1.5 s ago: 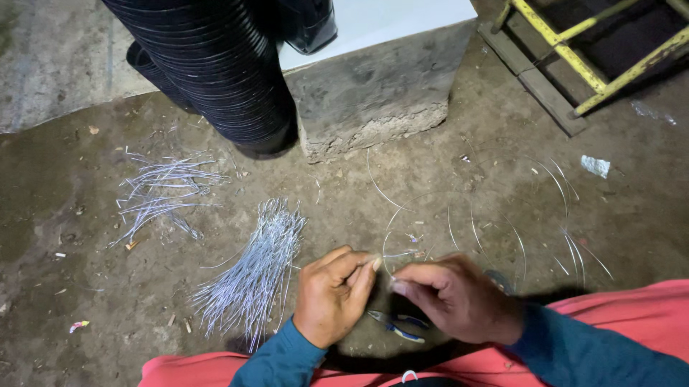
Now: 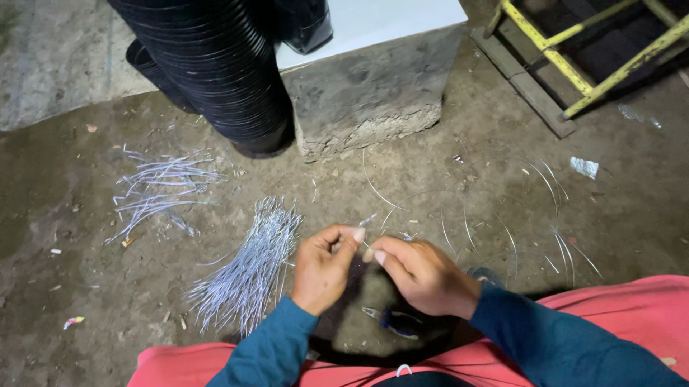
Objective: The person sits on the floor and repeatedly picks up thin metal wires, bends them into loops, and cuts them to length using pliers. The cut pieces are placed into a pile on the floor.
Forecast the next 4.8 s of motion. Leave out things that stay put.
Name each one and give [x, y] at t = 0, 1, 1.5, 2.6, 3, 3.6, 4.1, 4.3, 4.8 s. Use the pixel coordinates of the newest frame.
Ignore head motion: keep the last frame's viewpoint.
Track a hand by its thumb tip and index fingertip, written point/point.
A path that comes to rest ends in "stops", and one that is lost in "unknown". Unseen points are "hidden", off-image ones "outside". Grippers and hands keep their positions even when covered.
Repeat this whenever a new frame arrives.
bunch of long thin metal wires: [365, 241] [384, 248] [398, 232] [319, 181] [382, 173] [250, 145] [226, 145] [266, 128] [334, 119]
pliers with blue and white handles: [388, 319] [388, 319] [388, 319] [388, 319] [388, 319] [388, 319] [376, 304] [371, 298] [347, 272]
left hand: [359, 238]/[366, 238] [381, 260]/[371, 260] [326, 257]/[329, 247] [360, 250]/[365, 250] [351, 263]/[356, 265] [301, 230]/[311, 230] [309, 236]/[319, 230] [311, 235]/[318, 226] [316, 235]/[323, 229]
right hand: [381, 260]/[373, 258] [413, 228]/[416, 243] [479, 207]/[483, 219] [396, 266]/[391, 250] [399, 263]/[394, 262] [426, 308]/[422, 291] [394, 321]/[398, 306] [388, 307]/[391, 301] [385, 278]/[389, 287]

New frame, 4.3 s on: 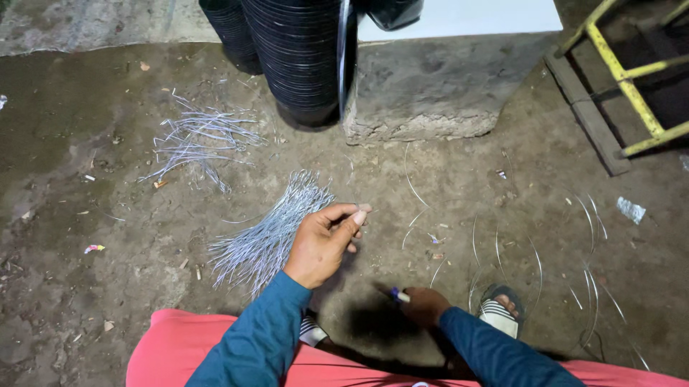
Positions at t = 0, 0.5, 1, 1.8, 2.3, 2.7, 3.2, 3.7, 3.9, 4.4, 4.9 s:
bunch of long thin metal wires: [342, 99] [418, 105] [453, 130] [478, 200] [486, 195] [476, 160] [472, 184] [467, 184] [455, 193] [459, 184] [453, 181]
pliers with blue and white handles: [396, 295] [430, 265] [454, 275] [459, 279] [462, 279] [459, 280] [471, 282] [462, 272] [457, 273] [456, 274] [449, 277]
left hand: [361, 218]/[368, 211] [369, 219]/[375, 215] [386, 238]/[390, 237] [392, 249]/[394, 250] [396, 251]/[397, 252] [392, 244]/[395, 247] [392, 241]/[394, 246] [401, 249]/[394, 238] [399, 247]/[395, 240] [398, 246]/[394, 242] [395, 245]/[399, 244]
right hand: [402, 306]/[404, 302] [427, 279]/[426, 289] [425, 286]/[436, 307] [425, 293]/[425, 295] [424, 293]/[427, 299] [431, 295]/[421, 295] [434, 295]/[434, 276] [435, 288]/[443, 269] [431, 289]/[441, 266] [429, 291]/[428, 274] [424, 293]/[429, 279]

